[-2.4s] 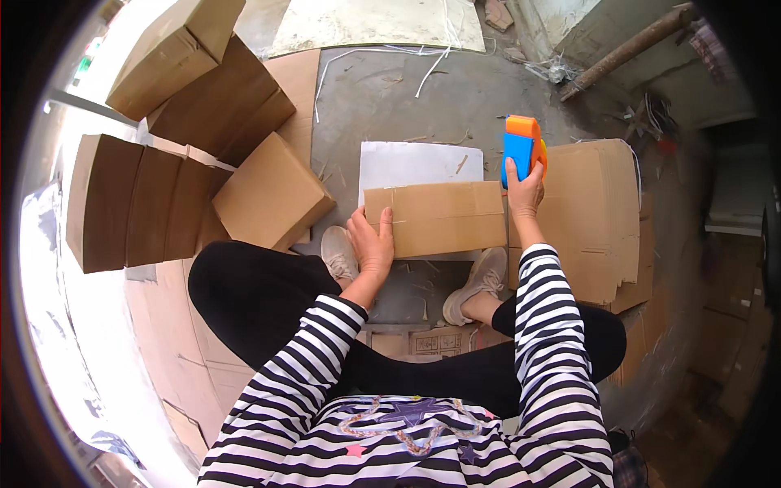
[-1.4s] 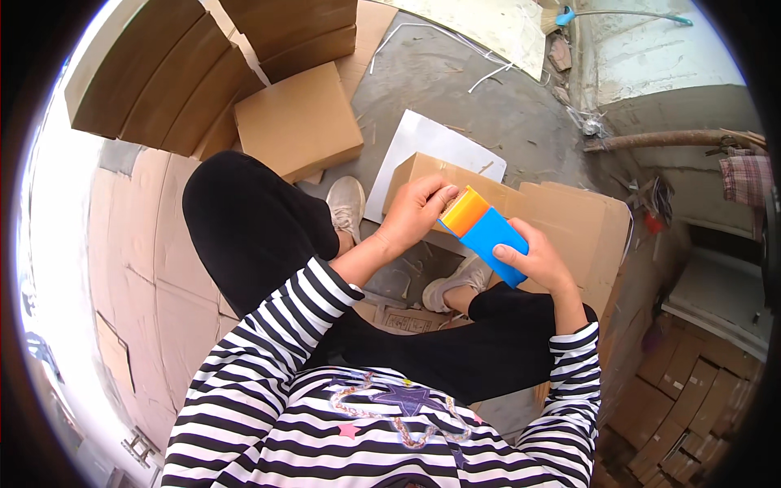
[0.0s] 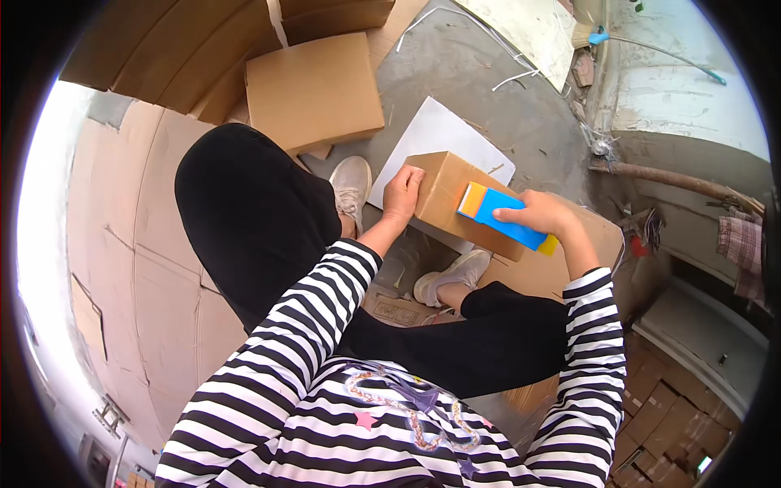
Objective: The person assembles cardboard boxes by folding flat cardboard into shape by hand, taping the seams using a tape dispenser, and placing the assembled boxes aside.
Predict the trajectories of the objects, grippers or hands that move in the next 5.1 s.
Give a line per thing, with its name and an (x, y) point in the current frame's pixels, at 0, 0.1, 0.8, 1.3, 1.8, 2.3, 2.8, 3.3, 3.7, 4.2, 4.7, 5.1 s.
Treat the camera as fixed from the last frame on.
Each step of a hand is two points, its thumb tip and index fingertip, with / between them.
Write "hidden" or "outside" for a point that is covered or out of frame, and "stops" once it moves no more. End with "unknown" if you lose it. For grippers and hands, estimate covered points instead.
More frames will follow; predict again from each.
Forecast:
blue and orange tape dispenser: (503, 217) (510, 219) (509, 217) (509, 220) (544, 251) (534, 246) (533, 247) (535, 252) (575, 279) (536, 255) (506, 234) (602, 286)
brown cardboard box: (454, 199) (459, 200) (458, 202) (461, 206) (478, 214) (479, 212) (485, 220) (486, 221) (494, 221) stops
left hand: (422, 172)/(421, 174) (426, 174)/(422, 175) (447, 176)/(422, 170) (455, 178)/(429, 155) (451, 179)/(428, 156) (493, 204)/(499, 171) (482, 186)/(487, 153) (493, 212)/(502, 184) (490, 221)/(496, 183) unknown
right hand: (498, 215)/(524, 215) (501, 216)/(526, 215) (501, 215)/(521, 213) (501, 222)/(525, 222) (544, 252)/(547, 253) (527, 244)/(542, 242) (523, 244)/(537, 242) (533, 253)/(541, 254) (576, 282)/(573, 276) (532, 254)/(539, 253) (507, 232)/(508, 228) (598, 285)/(597, 298)

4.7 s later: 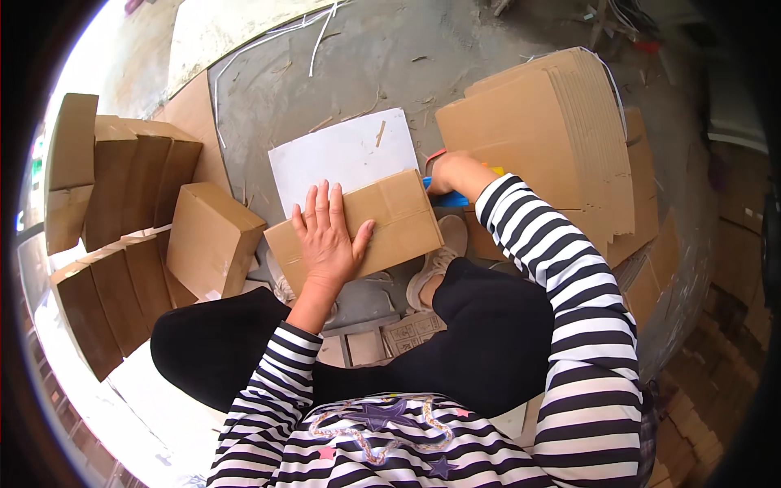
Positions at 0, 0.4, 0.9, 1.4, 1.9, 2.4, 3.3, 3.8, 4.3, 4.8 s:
blue and orange tape dispenser: (439, 187) (605, 149) (614, 176) stops
brown cardboard box: (355, 231) (352, 225) (350, 220) (357, 221) (372, 233) (382, 215) (180, 237) (174, 236) stops
brown cardboard box: (510, 152) (510, 152) (510, 152) (510, 152) (510, 152) (510, 152) (510, 152) (510, 152) (512, 161) (463, 133)
left hand: (367, 224)/(334, 187) (359, 216)/(325, 180) (301, 226)/(255, 217) (292, 230)/(262, 216) (275, 228)/(292, 216) (278, 205)/(310, 200) (171, 279)/(145, 280) (200, 257)/(170, 240) (127, 342)/(101, 321) (285, 234)/(236, 193)
right hand: (436, 186)/(442, 174) (594, 153)/(616, 165) (361, 184)/(364, 149) (421, 165)/(436, 143) (420, 162)/(413, 162) (444, 146)/(433, 153) (191, 202)/(203, 186) (587, 253)/(575, 235) (560, 218)/(573, 213) (543, 194)/(559, 182)

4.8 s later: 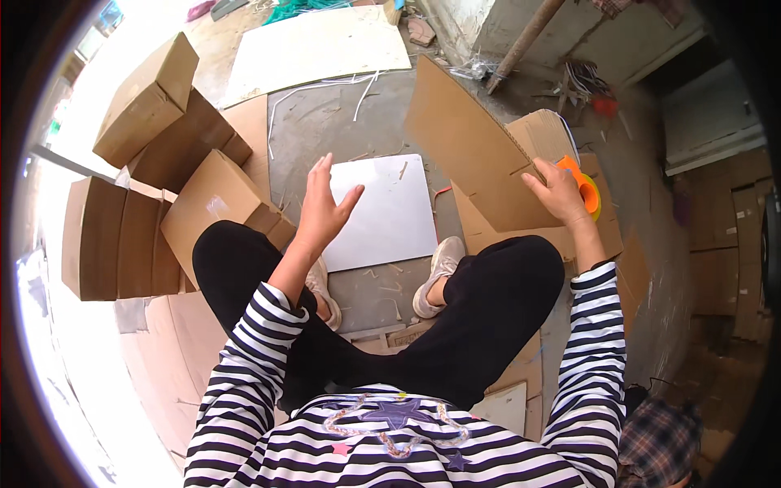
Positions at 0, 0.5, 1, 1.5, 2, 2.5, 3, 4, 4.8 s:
brown cardboard box: (478, 146) (363, 215) (375, 230) (375, 220) (385, 219) (398, 211) (381, 197) (390, 196) (389, 194)
left hand: (364, 185)/(331, 153) (312, 170)/(285, 164) (332, 187)/(296, 168) (335, 186)/(302, 167) (329, 201)/(302, 168) (347, 188)/(335, 195) (328, 200)/(307, 190) (362, 223)/(337, 178) (373, 214)/(342, 213)
right hand: (526, 180)/(535, 176) (403, 231)/(406, 229) (390, 235)/(394, 236) (391, 233)/(397, 232) (401, 188)/(409, 189) (429, 182)/(432, 163) (437, 185)/(438, 162) (417, 200)/(439, 179) (409, 218)/(434, 220)

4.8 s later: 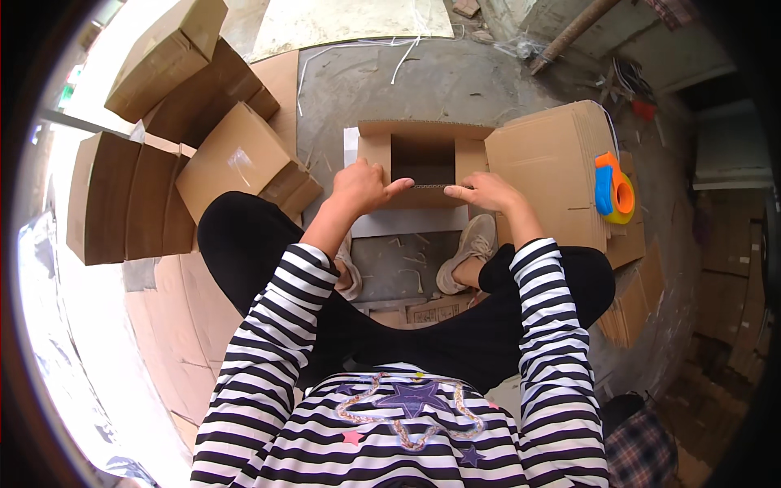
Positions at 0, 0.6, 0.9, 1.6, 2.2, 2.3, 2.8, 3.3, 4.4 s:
brown cardboard box: (422, 163) (426, 162) (426, 164) (426, 169) (419, 187) (424, 186) (429, 186) (430, 187) hidden
left hand: (408, 184)/(373, 179) (406, 169)/(408, 106) (403, 172)/(407, 121) (401, 175)/(398, 151) (410, 209)/(367, 185) (415, 227)/(371, 196) (421, 261)/(404, 205) (426, 257)/(414, 214) unknown
right hand: (445, 191)/(469, 196) (441, 178)/(468, 171) (449, 178)/(474, 164) (466, 177)/(488, 161) (455, 152)/(462, 131) (447, 145)/(449, 122) (437, 141)/(435, 118) (437, 137)/(435, 123) (547, 129)/(558, 130)

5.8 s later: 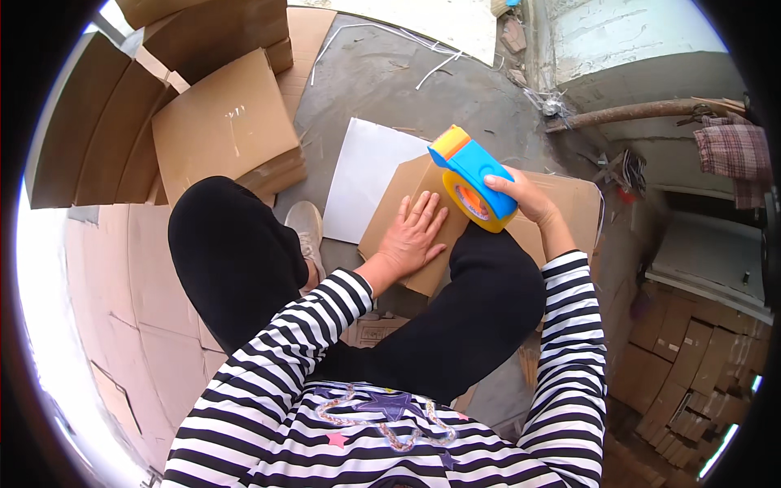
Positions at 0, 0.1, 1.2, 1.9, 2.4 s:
blue and orange tape dispenser: (473, 179) (469, 179) (470, 190) (477, 200) (475, 198)
left hand: (444, 245)/(443, 208) (443, 245)/(442, 211) (420, 157)/(421, 168) (414, 172)/(408, 179) (421, 197)/(413, 170)
right hand: (492, 174)/(478, 173) (482, 177)/(472, 176) (477, 184)/(475, 187) (486, 196)/(488, 199) (479, 187)/(481, 196)

